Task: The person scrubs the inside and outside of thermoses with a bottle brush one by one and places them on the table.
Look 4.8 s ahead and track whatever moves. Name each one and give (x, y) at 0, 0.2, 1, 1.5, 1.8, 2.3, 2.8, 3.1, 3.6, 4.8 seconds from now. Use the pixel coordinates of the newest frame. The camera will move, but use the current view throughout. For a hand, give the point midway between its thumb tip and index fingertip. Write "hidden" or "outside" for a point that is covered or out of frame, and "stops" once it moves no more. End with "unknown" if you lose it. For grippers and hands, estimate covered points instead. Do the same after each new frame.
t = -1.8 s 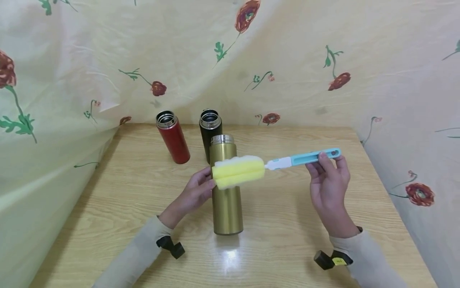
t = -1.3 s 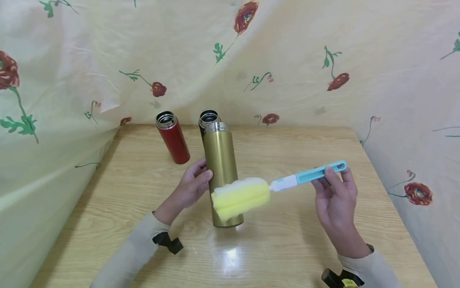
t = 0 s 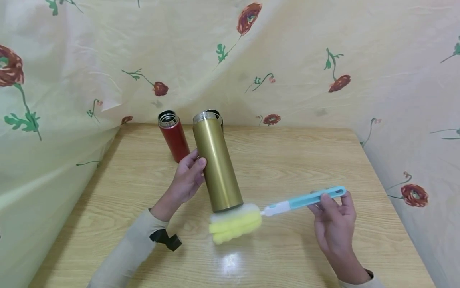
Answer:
gold thermos: (218, 162) (217, 161) (216, 161) (214, 162) (210, 162) (186, 161) (161, 154) (149, 150) (142, 140) (143, 138)
bottle brush with yellow sponge and blue handle: (277, 208) (282, 208) (272, 209) (277, 207) (275, 203) (287, 191) (296, 188) (298, 185) (301, 186) (304, 188)
left hand: (217, 152) (216, 152) (215, 152) (213, 153) (209, 153) (187, 156) (165, 155) (153, 152) (146, 141) (146, 136)
right hand: (335, 193) (342, 195) (329, 197) (333, 194) (329, 191) (341, 184) (350, 181) (353, 180) (354, 180) (359, 185)

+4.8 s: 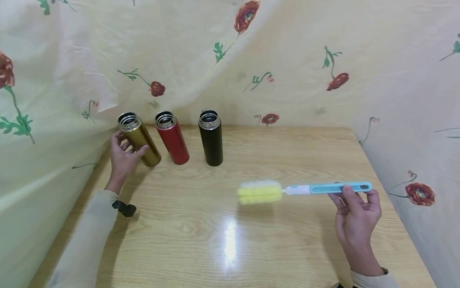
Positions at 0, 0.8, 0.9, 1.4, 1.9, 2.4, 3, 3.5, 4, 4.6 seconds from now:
red thermos: (172, 138) (172, 138) (172, 138) (172, 138) (172, 138) (172, 138) (172, 138) (172, 138) (173, 141) (168, 148)
bottle brush with yellow sponge and blue handle: (303, 190) (302, 190) (302, 189) (304, 184) (308, 179) stops
left hand: (143, 137) (143, 138) (142, 138) (136, 151) (156, 150) (171, 140) (178, 140) (177, 140) (178, 142) (177, 153)
right hand: (357, 186) (357, 185) (356, 185) (358, 180) (364, 170) (361, 167) (362, 171) (364, 172) (363, 173) (361, 170)

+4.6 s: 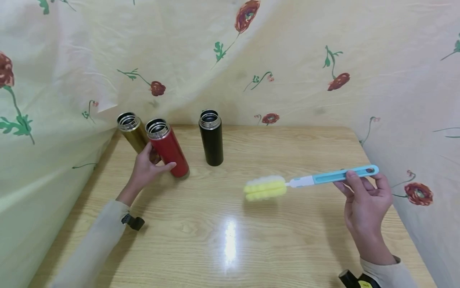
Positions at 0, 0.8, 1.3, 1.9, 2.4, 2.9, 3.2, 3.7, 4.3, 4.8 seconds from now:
red thermos: (168, 148) (185, 167) (194, 170) (206, 173) (208, 176) (208, 178) (209, 180) (211, 185) (214, 189) (215, 191)
bottle brush with yellow sponge and blue handle: (307, 181) (313, 166) (324, 141) (317, 125) (304, 126) (298, 132) (298, 133) (295, 136) (292, 141) (285, 145)
left hand: (177, 153) (191, 172) (200, 174) (210, 177) (214, 179) (214, 181) (214, 183) (219, 187) (221, 192) (223, 193)
right hand: (361, 170) (375, 152) (395, 125) (398, 101) (381, 101) (372, 104) (370, 104) (366, 105) (355, 108) (347, 111)

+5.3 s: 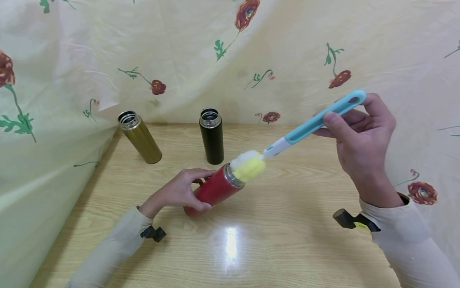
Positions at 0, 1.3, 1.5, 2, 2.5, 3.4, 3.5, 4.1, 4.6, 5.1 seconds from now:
bottle brush with yellow sponge and blue handle: (282, 145) (270, 150) (268, 152) (264, 154) (260, 156) (243, 167) (245, 166) (241, 169) (239, 169) (247, 166)
right hand: (341, 110) (321, 124) (319, 125) (312, 128) (307, 132) (284, 146) (277, 151) (274, 154) (279, 150) (290, 144)

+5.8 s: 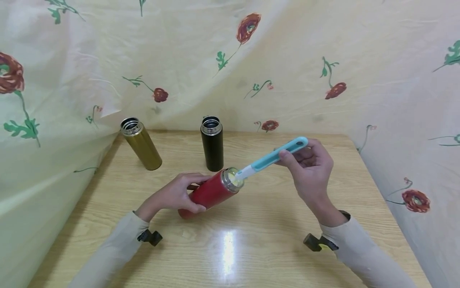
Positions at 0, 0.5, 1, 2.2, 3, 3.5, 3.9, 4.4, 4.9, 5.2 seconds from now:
red thermos: (211, 192) (210, 193) (211, 194) (218, 189) (215, 191) (213, 192) (215, 193) (218, 193) stops
bottle brush with yellow sponge and blue handle: (249, 170) (252, 169) (249, 172) (241, 177) (245, 176) (248, 174) (249, 174) (243, 178) stops
right hand: (292, 149) (297, 146) (290, 151) (276, 164) (286, 158) (291, 154) (292, 154) (282, 161) (277, 167) (277, 167)

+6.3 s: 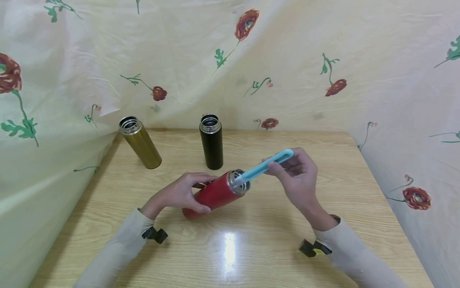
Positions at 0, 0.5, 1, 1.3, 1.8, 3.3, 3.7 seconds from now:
bottle brush with yellow sponge and blue handle: (241, 178) (250, 174) (251, 174) (251, 174) (253, 174) (240, 181) (240, 182)
right hand: (281, 161) (293, 153) (295, 155) (295, 155) (298, 156) (276, 168) (275, 169)

